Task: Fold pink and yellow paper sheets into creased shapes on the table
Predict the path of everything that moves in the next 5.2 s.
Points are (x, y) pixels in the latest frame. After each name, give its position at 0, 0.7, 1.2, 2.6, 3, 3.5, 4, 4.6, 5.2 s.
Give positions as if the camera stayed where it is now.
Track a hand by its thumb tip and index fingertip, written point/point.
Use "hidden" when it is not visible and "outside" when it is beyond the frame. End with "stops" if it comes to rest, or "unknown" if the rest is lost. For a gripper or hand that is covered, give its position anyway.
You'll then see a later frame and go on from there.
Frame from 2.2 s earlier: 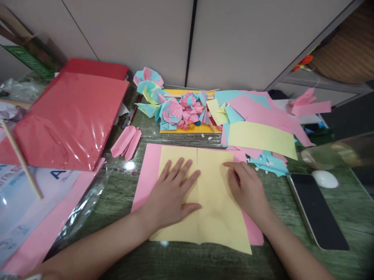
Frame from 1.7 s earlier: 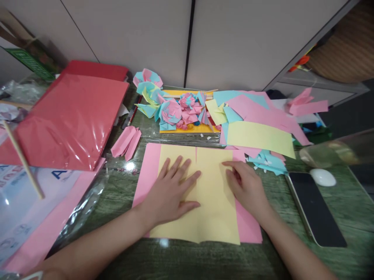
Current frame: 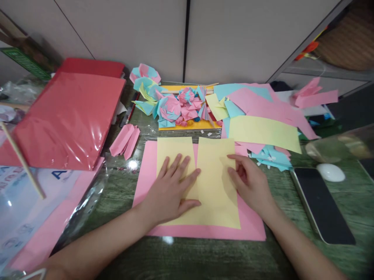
yellow paper sheet: (179, 180) (180, 171) (178, 167) (178, 171) (178, 171) (178, 171) (186, 180) (186, 210) (177, 186)
yellow paper half-sheet: (218, 181) (222, 177) (219, 169) (220, 166) (223, 166) (229, 163) (254, 139) stops
right hand: (232, 169)/(229, 159) (236, 167)/(229, 158) (234, 169)/(228, 157) (240, 171)/(231, 155) (243, 172)/(233, 156) (249, 170)/(241, 153) (282, 154)/(292, 138) (234, 187)/(227, 174) (195, 229)/(183, 209)

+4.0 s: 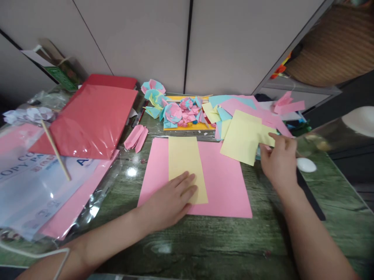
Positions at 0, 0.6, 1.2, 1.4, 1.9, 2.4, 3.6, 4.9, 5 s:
yellow paper sheet: (186, 168) (186, 187) (179, 171) (178, 172) (191, 176) (194, 174) (193, 180) stops
left hand: (190, 203)/(197, 188) (192, 215)/(208, 202) (188, 206)/(197, 184) (191, 227)/(194, 189) (190, 224)/(194, 192) (185, 209)/(191, 189) (189, 215)/(195, 200) stops
right hand: (261, 147)/(268, 134) (224, 169)/(219, 160) (193, 205)/(184, 191) (195, 201)/(183, 184) (210, 184)/(197, 178) (203, 193)/(190, 174) (205, 194)/(189, 180) stops

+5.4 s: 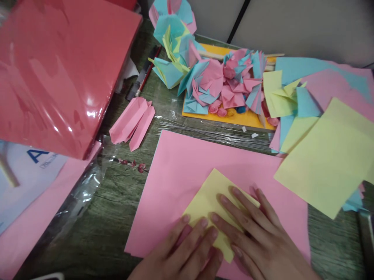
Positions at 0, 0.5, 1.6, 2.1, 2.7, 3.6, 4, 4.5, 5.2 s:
yellow paper sheet: (219, 212) (218, 212) (220, 211) (220, 212) (220, 213) (230, 218) (231, 218) (231, 215) (228, 214)
left hand: (204, 272)/(215, 251) (205, 274)/(217, 251) (203, 275)/(216, 252) (202, 273)/(215, 252) (216, 279)/(219, 225) (230, 222)/(218, 217) (246, 237)/(222, 211) (244, 240)/(220, 210) (234, 259)/(214, 221)
right hand: (233, 240)/(213, 217) (233, 241)/(212, 218) (232, 244)/(212, 220) (232, 240)/(211, 218) (244, 247)/(225, 221) (273, 258)/(248, 238) (271, 254)/(246, 234) (297, 251)/(273, 230) (293, 233)/(264, 213)

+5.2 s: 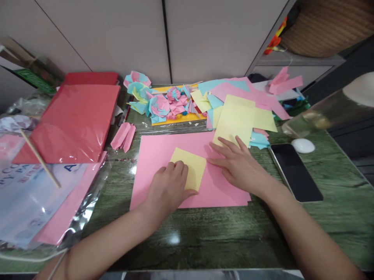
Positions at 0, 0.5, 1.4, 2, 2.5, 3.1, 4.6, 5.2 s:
yellow paper sheet: (188, 169) (186, 170) (186, 170) (183, 164) (194, 222) (193, 212) (202, 194) (194, 212)
left hand: (196, 192)/(181, 175) (195, 195)/(181, 177) (194, 195)/(181, 179) (188, 187)/(190, 180) (193, 185)/(191, 191) (192, 184)/(193, 190) (169, 168)/(169, 169) (190, 186)/(192, 188)
right hand: (223, 166)/(208, 162) (218, 188)/(194, 188) (221, 171)/(202, 173) (213, 168)/(203, 161) (208, 186)/(210, 192) (204, 187)/(207, 190) (211, 173)/(214, 177) (198, 185)/(199, 188)

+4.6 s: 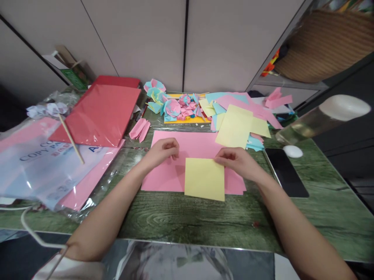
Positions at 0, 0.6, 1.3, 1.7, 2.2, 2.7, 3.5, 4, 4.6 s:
yellow paper sheet: (205, 178) (197, 191) (199, 192) (210, 176) (199, 195) (207, 182) (198, 191) (190, 172) (199, 191)
left hand: (179, 153)/(179, 154) (196, 170)/(197, 172) (196, 171)/(198, 172) (183, 158)/(184, 159) (198, 171)/(199, 172) (191, 164)/(191, 165) (198, 172)/(196, 173) (186, 155)/(183, 156) (199, 170)/(200, 171)
right hand: (214, 160)/(216, 165) (203, 170)/(203, 173) (203, 169)/(203, 172) (218, 155)/(220, 159) (202, 170)/(203, 173) (212, 161)/(214, 164) (203, 172)/(204, 174) (222, 160)/(225, 163) (204, 171)/(206, 172)

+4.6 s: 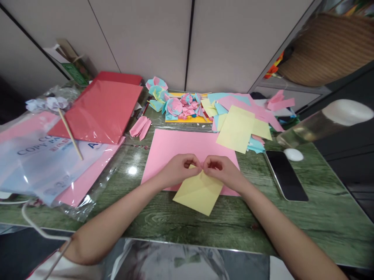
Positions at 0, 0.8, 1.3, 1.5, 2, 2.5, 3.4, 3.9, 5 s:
yellow paper sheet: (199, 191) (193, 174) (199, 191) (205, 184) (211, 167) (206, 185) (195, 164) stops
left hand: (200, 170)/(201, 171) (189, 153)/(187, 154) (198, 169)/(197, 170) (195, 166)/(194, 167) (188, 153)/(187, 155) (201, 166)/(195, 169) (199, 171)/(198, 152) (199, 173)/(197, 151) (199, 175)/(197, 151)
right hand: (205, 171)/(207, 173) (215, 158)/(213, 156) (206, 169)/(209, 173) (213, 164)/(215, 168) (226, 150)/(226, 152) (218, 149)/(203, 154) (215, 153)/(211, 151) (215, 155)/(210, 151) (215, 156)/(210, 148)

